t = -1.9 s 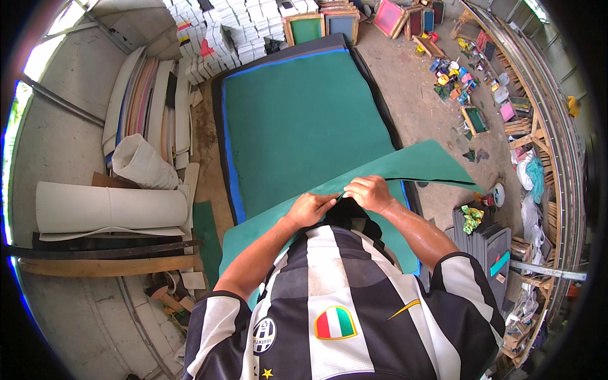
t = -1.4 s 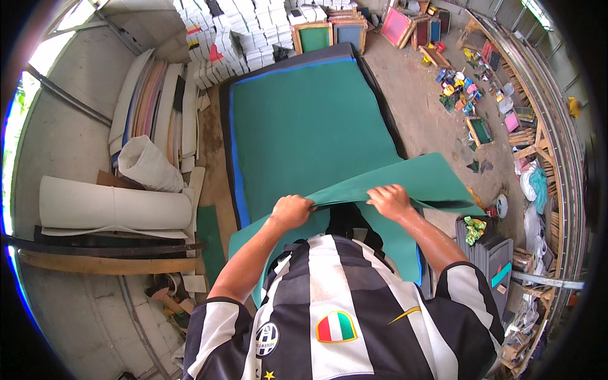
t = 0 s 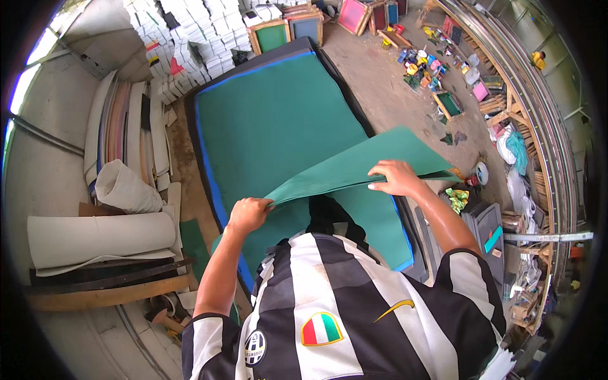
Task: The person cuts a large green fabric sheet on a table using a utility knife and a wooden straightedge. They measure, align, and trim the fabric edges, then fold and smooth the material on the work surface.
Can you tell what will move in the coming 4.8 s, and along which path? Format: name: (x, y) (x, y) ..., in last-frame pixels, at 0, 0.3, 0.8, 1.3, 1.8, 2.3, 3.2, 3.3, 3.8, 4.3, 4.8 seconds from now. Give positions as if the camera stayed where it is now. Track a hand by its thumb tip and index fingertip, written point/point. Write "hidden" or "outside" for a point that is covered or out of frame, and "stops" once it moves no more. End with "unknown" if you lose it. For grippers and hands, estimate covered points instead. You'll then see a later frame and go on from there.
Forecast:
large green fabric sheet: (342, 171) (349, 181) (350, 195) (353, 191) (344, 188) (339, 176) (306, 192) (304, 189) (287, 156) (245, 42) (222, 35)
left hand: (275, 206)/(273, 202) (267, 223)/(267, 217) (250, 238)/(255, 231) (250, 234)/(255, 228) (253, 238)/(256, 231) (265, 203)/(264, 198) (244, 259)/(246, 246) (238, 263)/(239, 249) (211, 195)/(212, 194) unknown
right hand: (373, 184)/(374, 173) (374, 209)/(372, 202) (360, 242)/(355, 233) (362, 237)/(354, 232) (360, 245)/(349, 236) (350, 234)/(346, 214) (387, 180)/(382, 177) (392, 179)/(386, 174) (360, 123)/(364, 120) unknown

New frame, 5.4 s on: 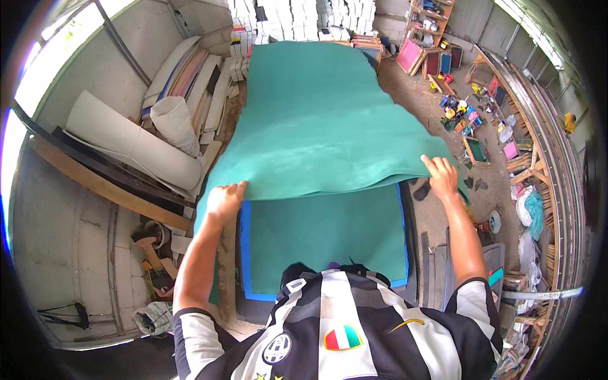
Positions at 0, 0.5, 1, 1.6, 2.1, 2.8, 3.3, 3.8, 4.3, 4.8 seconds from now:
large green fabric sheet: (318, 128) (320, 175) (320, 206) (330, 219) (341, 214) (353, 223) (302, 174) stops
left hand: (236, 194)/(242, 183) (261, 247)/(264, 243) (273, 290)/(276, 286) (285, 307)/(289, 300) (303, 268)/(309, 252) (311, 264)/(317, 247) (342, 267)/(339, 258) (369, 242)/(364, 241) (382, 173)/(377, 176) (384, 113)/(379, 117)
right hand: (434, 171)/(423, 155) (395, 239)/(389, 229) (375, 282)/(373, 275) (362, 301)/(360, 294) (390, 258)/(402, 256) (394, 258)/(403, 258) (387, 265)/(393, 262) (406, 243)/(410, 239) (407, 166)/(409, 162) (405, 109)/(406, 107)

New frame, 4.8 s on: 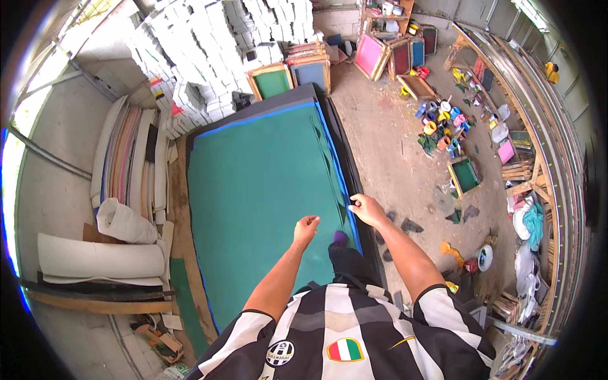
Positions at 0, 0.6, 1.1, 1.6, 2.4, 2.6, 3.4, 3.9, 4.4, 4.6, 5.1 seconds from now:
large green fabric sheet: (261, 204) (261, 204) (261, 204) (261, 204) (290, 180) (289, 181) (291, 179) (292, 180) (286, 178) (285, 177) (277, 179)
left hand: (318, 219)/(315, 219) (305, 141)/(304, 147) (290, 118)/(291, 125) (309, 128)/(315, 132) (325, 158)/(332, 159) (325, 160)/(332, 160) (326, 157)/(332, 159) (328, 160)/(335, 161) (330, 161)/(333, 159) (329, 161)/(333, 159) (329, 155)/(333, 155)
right hand: (349, 209)/(352, 200) (325, 120)/(325, 116) (298, 92)/(296, 90) (298, 104)/(297, 105) (302, 126)/(300, 123) (303, 125)/(302, 123) (305, 124)/(305, 123) (304, 125)/(304, 123) (296, 126)/(297, 125) (291, 127)/(292, 126) (292, 121)/(293, 121)

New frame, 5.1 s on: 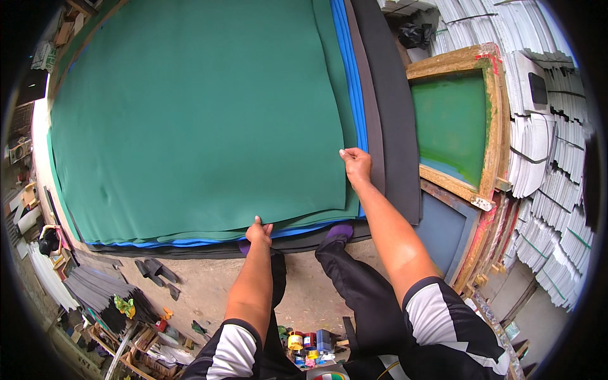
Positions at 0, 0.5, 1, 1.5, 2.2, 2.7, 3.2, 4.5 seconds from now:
large green fabric sheet: (195, 119) (201, 115) (205, 111) (209, 126) (128, 117) stops
left hand: (256, 215)/(259, 219) (243, 219)/(249, 220) (253, 217)/(259, 222) (286, 215)/(291, 221) (204, 240)/(212, 237) (109, 266)/(118, 263) (80, 250)/(88, 249) (28, 181)/(32, 181)
right hand: (340, 150)/(344, 150) (324, 60)/(331, 61) (339, 55)/(345, 57) (377, 61)/(385, 61) (227, 204)/(231, 181) (75, 202)/(76, 180) (59, 193)/(61, 176) (31, 155)/(34, 145)

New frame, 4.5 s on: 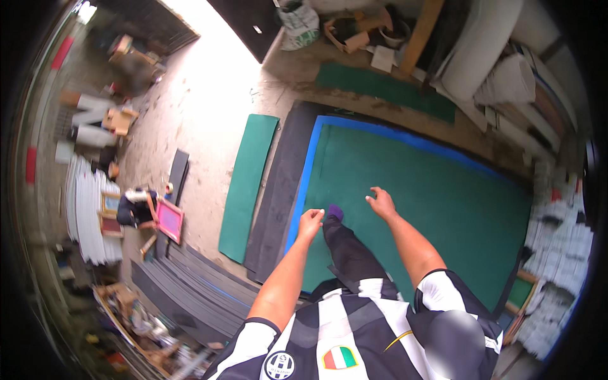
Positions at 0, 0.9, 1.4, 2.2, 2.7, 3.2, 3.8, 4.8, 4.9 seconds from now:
large green fabric sheet: (423, 204) (423, 204) (423, 204) (423, 204) (391, 227) (396, 229) stops
left hand: (323, 212)/(321, 215) (311, 170)/(308, 172) (298, 181)/(295, 180) (298, 177)/(306, 175) (324, 186)/(334, 189) (327, 184)/(334, 187) (327, 181)/(330, 185) (322, 199)/(327, 202) (322, 199)/(326, 201)
right hand: (367, 198)/(373, 189) (325, 220)/(334, 224) (298, 237)/(305, 243) (289, 226)/(298, 231) (312, 232)/(319, 233) (313, 233)/(320, 236) (313, 237)/(317, 237) (315, 227)/(320, 227) (315, 228)/(320, 228)

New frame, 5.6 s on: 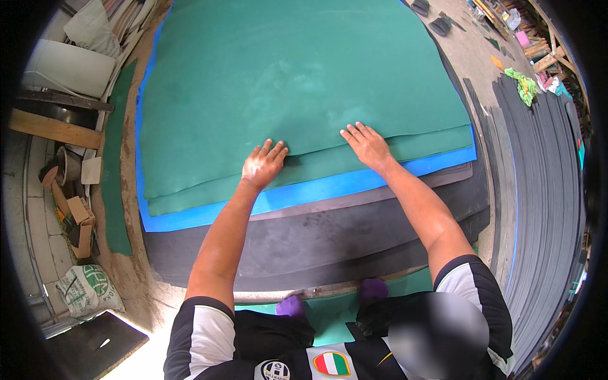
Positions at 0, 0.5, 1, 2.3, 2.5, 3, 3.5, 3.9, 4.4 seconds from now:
large green fabric sheet: (295, 62) (311, 52) (309, 45) (328, 65) (332, 64) (337, 62) (339, 64) (334, 72) (274, 80)
left hand: (280, 158)/(285, 147) (276, 160)/(281, 149) (251, 149)/(256, 135) (292, 180)/(289, 148) (311, 178)/(306, 146) (314, 177)/(309, 145) (308, 170)/(308, 147) (306, 172)/(306, 151) (209, 184)/(192, 171)
right hand: (354, 141)/(344, 129) (362, 140)/(355, 124) (370, 137)/(363, 117) (435, 131)/(444, 129) (439, 126)/(450, 126) (446, 121)/(449, 124) (450, 123)/(452, 126) (451, 127)/(456, 128) (431, 127)/(436, 117)

